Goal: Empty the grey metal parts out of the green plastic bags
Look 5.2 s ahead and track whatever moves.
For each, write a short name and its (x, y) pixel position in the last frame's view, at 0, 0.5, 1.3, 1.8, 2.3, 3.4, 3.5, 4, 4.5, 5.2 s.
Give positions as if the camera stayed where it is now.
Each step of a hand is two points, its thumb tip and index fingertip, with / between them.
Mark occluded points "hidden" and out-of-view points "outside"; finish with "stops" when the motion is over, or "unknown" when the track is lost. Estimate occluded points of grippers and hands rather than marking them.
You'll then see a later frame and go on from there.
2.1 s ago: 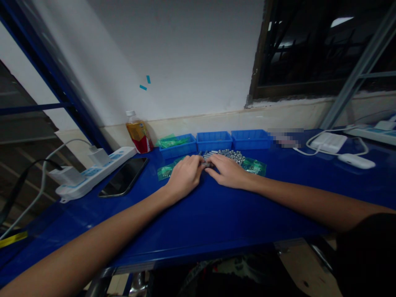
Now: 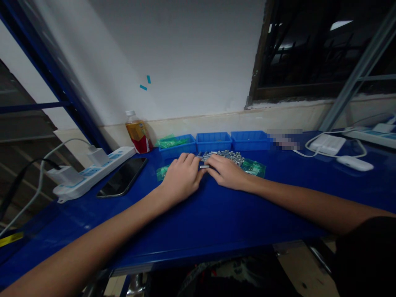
right hand: (206, 171)/(204, 170) (204, 172)/(203, 170) (208, 165)/(209, 169) (208, 168)/(205, 165) (208, 164)/(208, 164) (220, 153)/(220, 154) (215, 160)/(215, 161) (208, 168)/(210, 166) (208, 165)/(209, 167) (208, 164)/(210, 167)

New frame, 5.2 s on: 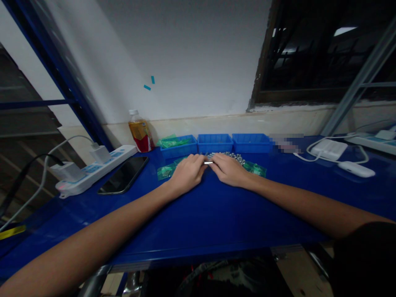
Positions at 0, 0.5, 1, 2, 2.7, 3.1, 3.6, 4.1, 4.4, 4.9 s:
small grey metal cylinder: (208, 163) (208, 163) (208, 163) (208, 163) (208, 163) (220, 141) hidden hidden hidden hidden
right hand: (210, 165)/(211, 167) (210, 166)/(210, 166) (209, 167)/(209, 164) (210, 166)/(209, 165) (210, 167)/(208, 165) (221, 144)/(223, 144) (220, 147)/(222, 148) (210, 171)/(207, 170) (208, 168)/(208, 168) (209, 166)/(208, 164)

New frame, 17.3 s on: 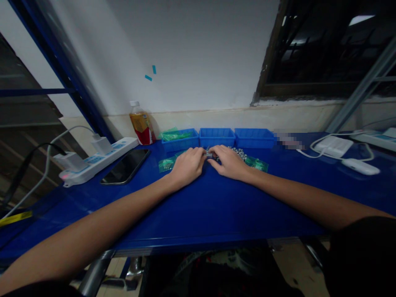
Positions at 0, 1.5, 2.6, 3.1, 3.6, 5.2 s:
small grey metal cylinder: (209, 155) (209, 155) (209, 154) (232, 134) hidden hidden
left hand: (206, 158)/(204, 157) (205, 158)/(204, 156) (206, 158)/(204, 158) (208, 164)/(208, 160) (205, 163)/(201, 163) (147, 157)/(129, 146)
right hand: (210, 160)/(209, 157) (210, 160)/(210, 158) (210, 158)/(209, 157) (232, 136)/(234, 137) (228, 138)/(231, 138) (208, 164)/(210, 163)

